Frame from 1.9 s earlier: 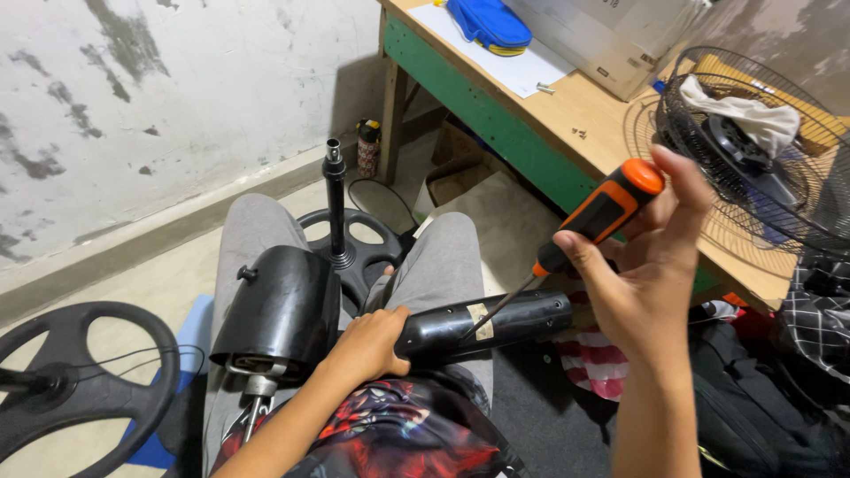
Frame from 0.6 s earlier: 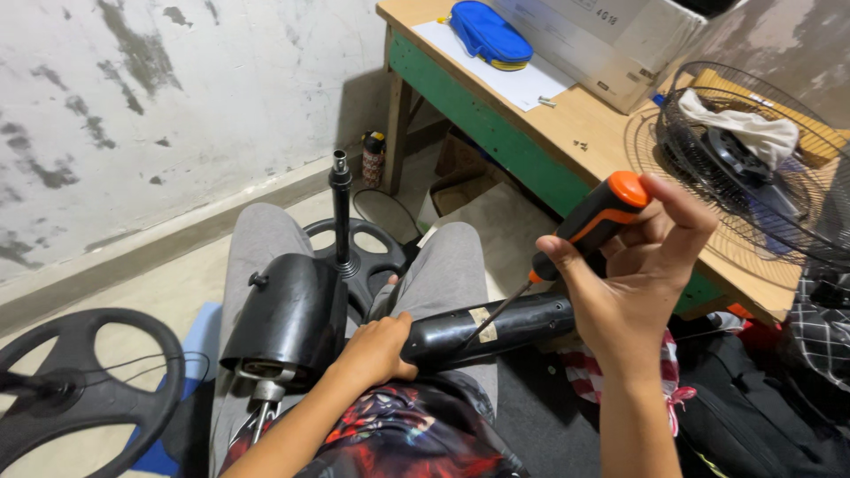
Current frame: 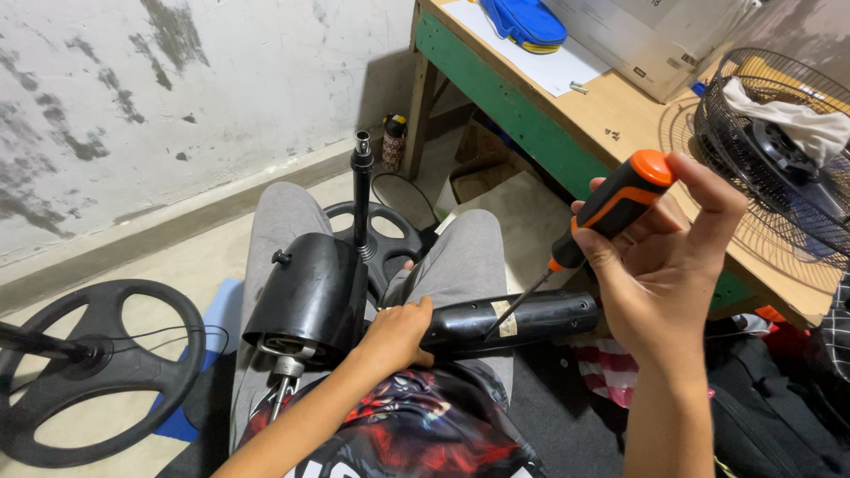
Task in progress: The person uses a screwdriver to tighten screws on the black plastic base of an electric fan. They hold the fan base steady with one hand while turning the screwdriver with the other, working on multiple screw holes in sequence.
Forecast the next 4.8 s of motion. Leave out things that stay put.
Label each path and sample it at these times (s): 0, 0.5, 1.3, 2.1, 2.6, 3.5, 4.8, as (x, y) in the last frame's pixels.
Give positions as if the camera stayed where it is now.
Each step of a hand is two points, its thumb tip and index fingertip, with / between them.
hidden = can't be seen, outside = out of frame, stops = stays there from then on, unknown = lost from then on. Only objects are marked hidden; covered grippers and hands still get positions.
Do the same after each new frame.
orange and black screwdriver: (580, 239) (588, 236) (547, 197) (557, 199) (550, 207) (563, 202) (573, 221)
right hand: (578, 230)/(668, 166) (571, 228)/(681, 177) (561, 176)/(593, 96) (546, 167)/(621, 108) (558, 184)/(595, 105) (553, 164)/(628, 109) (563, 193)/(628, 125)

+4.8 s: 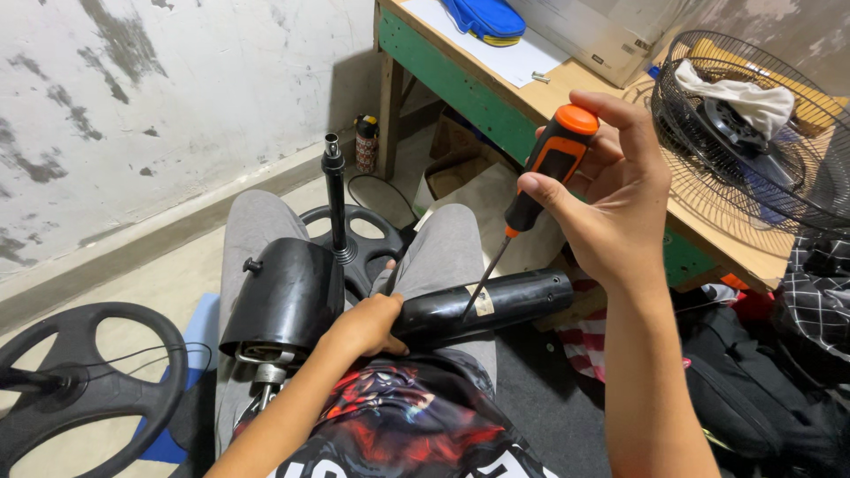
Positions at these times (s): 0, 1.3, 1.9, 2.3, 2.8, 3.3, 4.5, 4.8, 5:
orange and black screwdriver: (529, 204) (667, 202) (663, 219) (648, 231) (609, 235) (574, 229) (649, 225) (665, 225) (670, 225)
black fan body with motor housing: (436, 316) (437, 320) (437, 327) (436, 327) (434, 327) (430, 322) (446, 314) (451, 312) (452, 309)
left hand: (402, 356)/(393, 315) (402, 358)/(401, 301) (396, 361)/(407, 309) (393, 367)/(408, 306) (393, 366)/(400, 313) (400, 354)/(392, 306) (447, 350)/(438, 291) (455, 344)/(441, 297) (455, 342)/(439, 298)
right hand: (518, 179)/(572, 109) (689, 187)/(773, 132) (709, 190)/(730, 165) (702, 202)/(713, 188) (677, 202)/(677, 180) (626, 203)/(638, 178) (722, 200)/(734, 173) (741, 202)/(755, 175) (743, 201)/(758, 176)

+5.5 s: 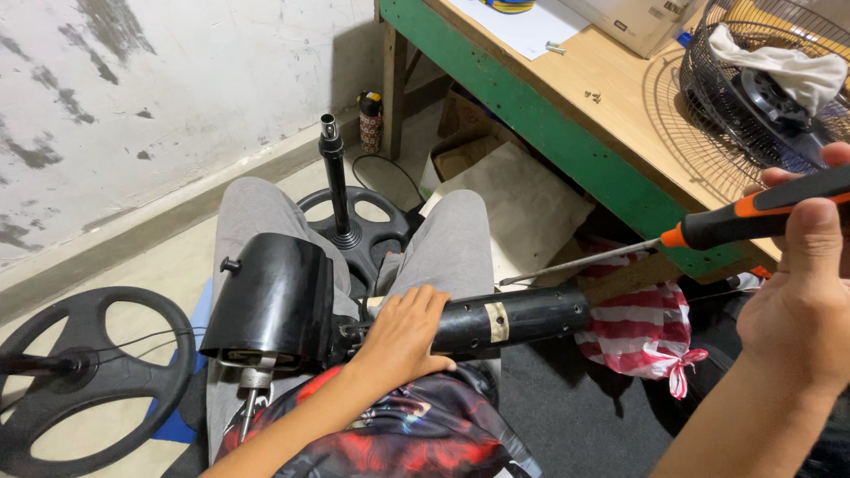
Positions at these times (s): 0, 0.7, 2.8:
orange and black screwdriver: (707, 230) (697, 224) (788, 252)
left hand: (452, 367)/(445, 298) (445, 383)/(445, 301) (441, 352)/(430, 289)
right hand: (808, 205)/(823, 171) (792, 208)/(774, 195) outside

